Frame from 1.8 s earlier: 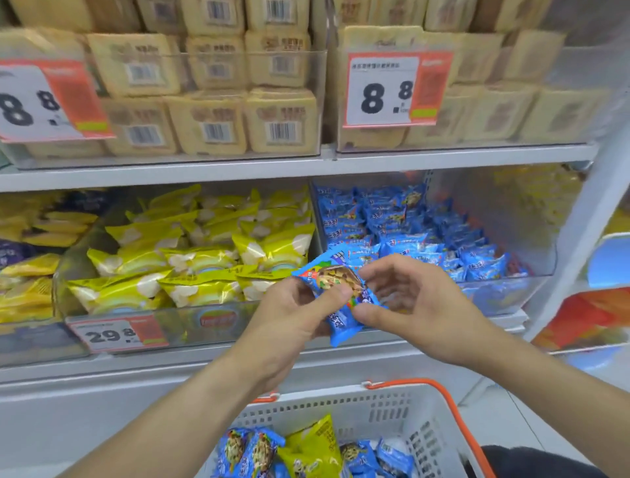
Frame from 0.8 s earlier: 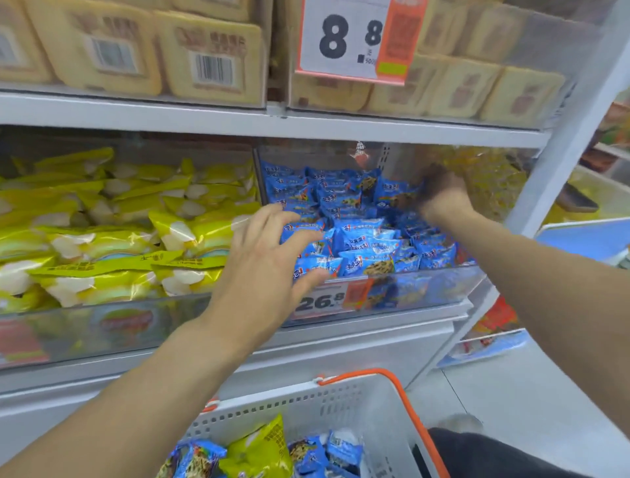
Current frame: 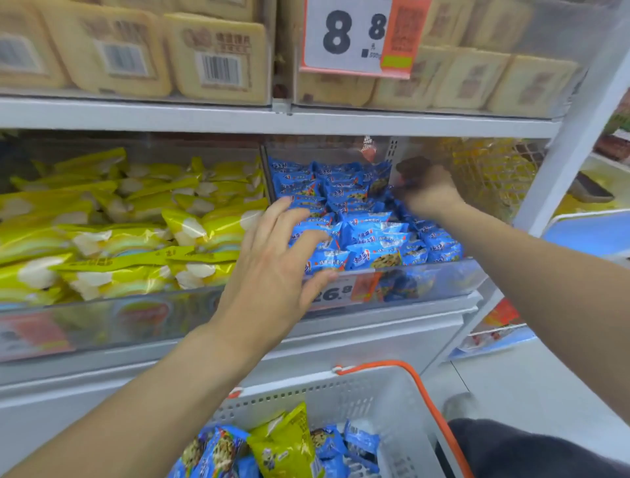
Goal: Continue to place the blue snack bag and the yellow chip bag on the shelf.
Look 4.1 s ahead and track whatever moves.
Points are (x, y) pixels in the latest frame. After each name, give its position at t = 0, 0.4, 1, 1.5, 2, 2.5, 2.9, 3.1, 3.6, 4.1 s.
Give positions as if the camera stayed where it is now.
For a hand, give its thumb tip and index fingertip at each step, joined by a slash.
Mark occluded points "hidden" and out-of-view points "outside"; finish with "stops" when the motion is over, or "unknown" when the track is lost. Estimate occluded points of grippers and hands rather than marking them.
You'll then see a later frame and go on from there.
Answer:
blue cookie snack bag: (220, 453) (220, 453) (226, 450) (233, 439) (311, 347) (429, 194) (388, 188) (384, 179) (384, 187) (384, 187)
yellow Lay's chip bag: (283, 443) (283, 443) (281, 437) (324, 448) stops
left hand: (333, 270)/(319, 242) (292, 392)/(292, 393) outside/(206, 450) (227, 451)/(225, 434) (293, 349)/(297, 320) (330, 285)/(323, 241) (325, 287)/(320, 244) (325, 288)/(322, 244) (333, 283)/(333, 249) outside
right hand: (393, 189)/(397, 174) (332, 335)/(333, 334) outside/(260, 452) (241, 455)/(237, 414) (313, 365)/(320, 333) (422, 203)/(437, 183) (383, 194)/(385, 182) (378, 190)/(380, 175) (405, 190)/(410, 178) (281, 443)/(283, 444)

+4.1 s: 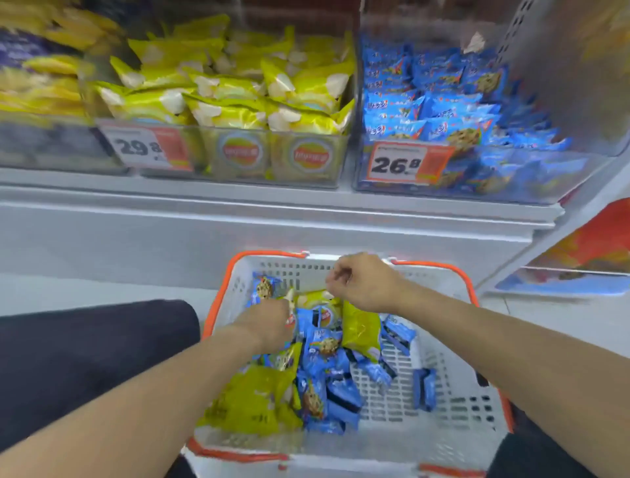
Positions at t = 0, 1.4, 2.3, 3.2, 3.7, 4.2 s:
blue cookie snack bag: (323, 347) (369, 210) (495, 80) hidden hidden hidden
left hand: (289, 325)/(285, 315) (347, 207)/(349, 199) (407, 150)/(413, 118) (339, 213)/(349, 209) (234, 319)/(240, 298) (239, 320)/(238, 306)
right hand: (330, 285)/(332, 287) (374, 225)/(371, 193) (488, 90)/(489, 72) (458, 84)/(457, 99) (285, 332)/(275, 308) (277, 325)/(276, 316)

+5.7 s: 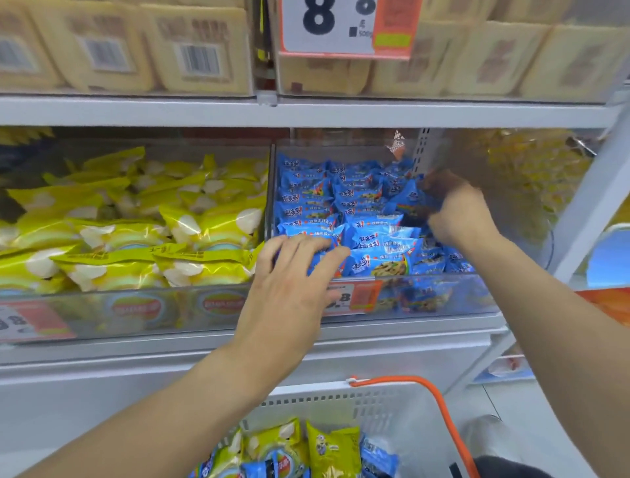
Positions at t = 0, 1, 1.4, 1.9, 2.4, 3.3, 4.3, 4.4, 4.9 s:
blue cookie snack bag: (411, 200) (404, 208) (400, 212) hidden hidden hidden hidden hidden hidden
blue cookie snack bag: (204, 468) (204, 468) (204, 468) (195, 444) (192, 476) (363, 282) (421, 208) (423, 209) (418, 244)
left hand: (335, 292)/(337, 251) (283, 338)/(295, 333) outside/(166, 461) outside outside/(162, 471) (347, 300)/(326, 273) (317, 291)/(322, 243) (318, 291)/(318, 240) (287, 395)/(307, 365)
right hand: (419, 208)/(419, 187) (393, 237)/(386, 230) (229, 477)/(218, 463) (182, 456)/(211, 438) outside/(211, 460) (371, 296)/(363, 260) (410, 222)/(413, 191) (416, 214)/(424, 185) (352, 339)/(350, 336)

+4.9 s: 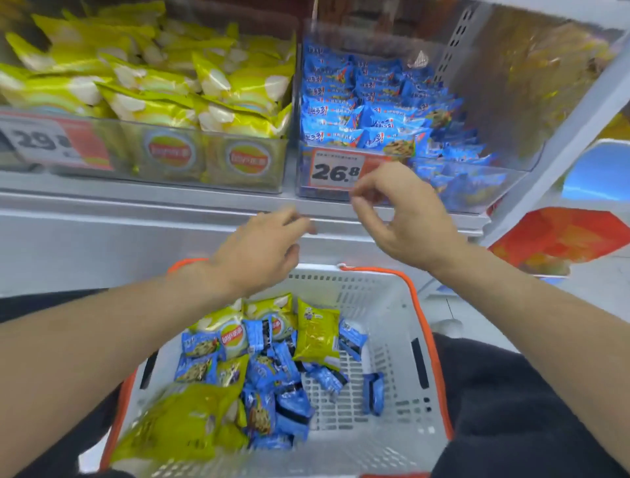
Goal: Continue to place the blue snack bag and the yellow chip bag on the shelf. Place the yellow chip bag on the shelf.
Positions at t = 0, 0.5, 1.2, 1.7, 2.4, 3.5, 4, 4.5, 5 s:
yellow Lay's chip bag: (318, 334) (314, 324) (285, 315) (248, 221) outside outside outside outside outside
left hand: (295, 246)/(314, 228) (247, 351)/(253, 313) (265, 320)/(249, 317) (238, 223)/(219, 194) outside (98, 84)/(109, 67) (100, 86)/(106, 63) (73, 141)/(88, 147) (213, 380)/(199, 380)
right hand: (359, 196)/(358, 194) (294, 343)/(311, 306) (293, 319)/(288, 305) (276, 224)/(257, 218) outside/(150, 14) outside outside (101, 136)/(95, 124) (233, 332)/(225, 327)

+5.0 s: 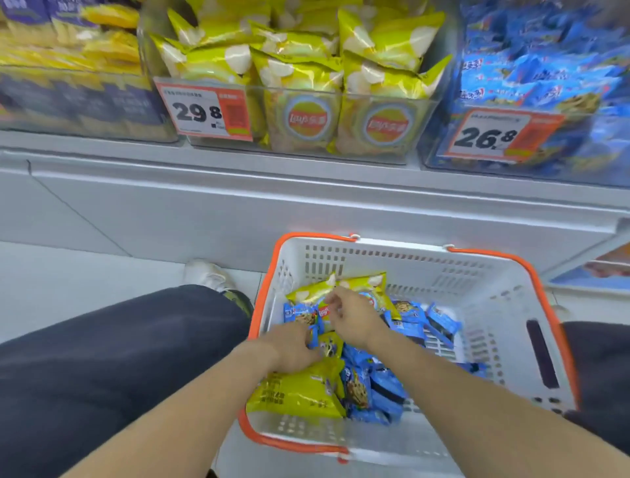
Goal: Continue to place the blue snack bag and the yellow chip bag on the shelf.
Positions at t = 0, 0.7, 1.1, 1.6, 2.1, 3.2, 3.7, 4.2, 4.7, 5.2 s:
blue cookie snack bag: (300, 314) (314, 298) (401, 256) (523, 173) outside outside stops
blue cookie snack bag: (313, 337) (313, 337) (313, 337) (313, 337) (313, 337) (313, 337) (313, 337) (298, 339) (339, 268) (520, 122)
left hand: (322, 351)/(306, 349) (321, 329)/(306, 333) (366, 241)/(368, 244) (491, 121)/(498, 130) (503, 120)/(511, 77) (438, 155)/(456, 117) (266, 314)/(275, 298) (270, 314)/(278, 299) (327, 280)/(321, 249) (472, 143)/(488, 107)
right hand: (336, 307)/(327, 302) (317, 301)/(320, 289) (401, 253)/(392, 237) (523, 178)/(527, 147) outside (547, 113)/(536, 103) (332, 325)/(322, 317) (300, 337)/(302, 324) (346, 268)/(343, 256) (483, 145)/(489, 111)

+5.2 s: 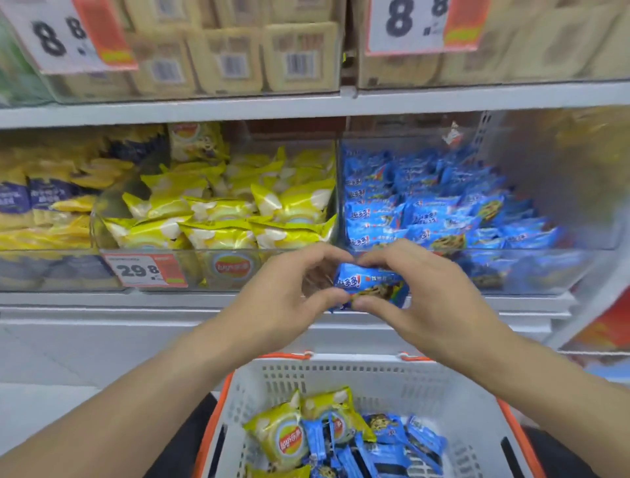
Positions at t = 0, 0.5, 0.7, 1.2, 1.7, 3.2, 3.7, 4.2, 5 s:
blue cookie snack bag: (371, 284) (520, 190) (505, 213) (487, 213) (494, 217) hidden hidden (494, 215) (494, 215)
blue cookie snack bag: (320, 437) (320, 437) (320, 437) (320, 437) (320, 437) (319, 434) (307, 401) (366, 348) (455, 253)
left hand: (350, 293)/(355, 264) (372, 250)/(376, 215) (370, 251)/(375, 217) (375, 256)/(380, 226) (361, 263)/(366, 233) outside (264, 442)/(262, 421) (348, 352)/(337, 316) (442, 287)/(433, 262)
right hand: (351, 300)/(358, 267) (507, 206)/(528, 176) (489, 225)/(501, 199) (477, 222)/(476, 196) (517, 202)/(495, 185) (318, 436)/(328, 420) (304, 417)/(315, 393) (375, 358)/(377, 343) (455, 272)/(481, 236)

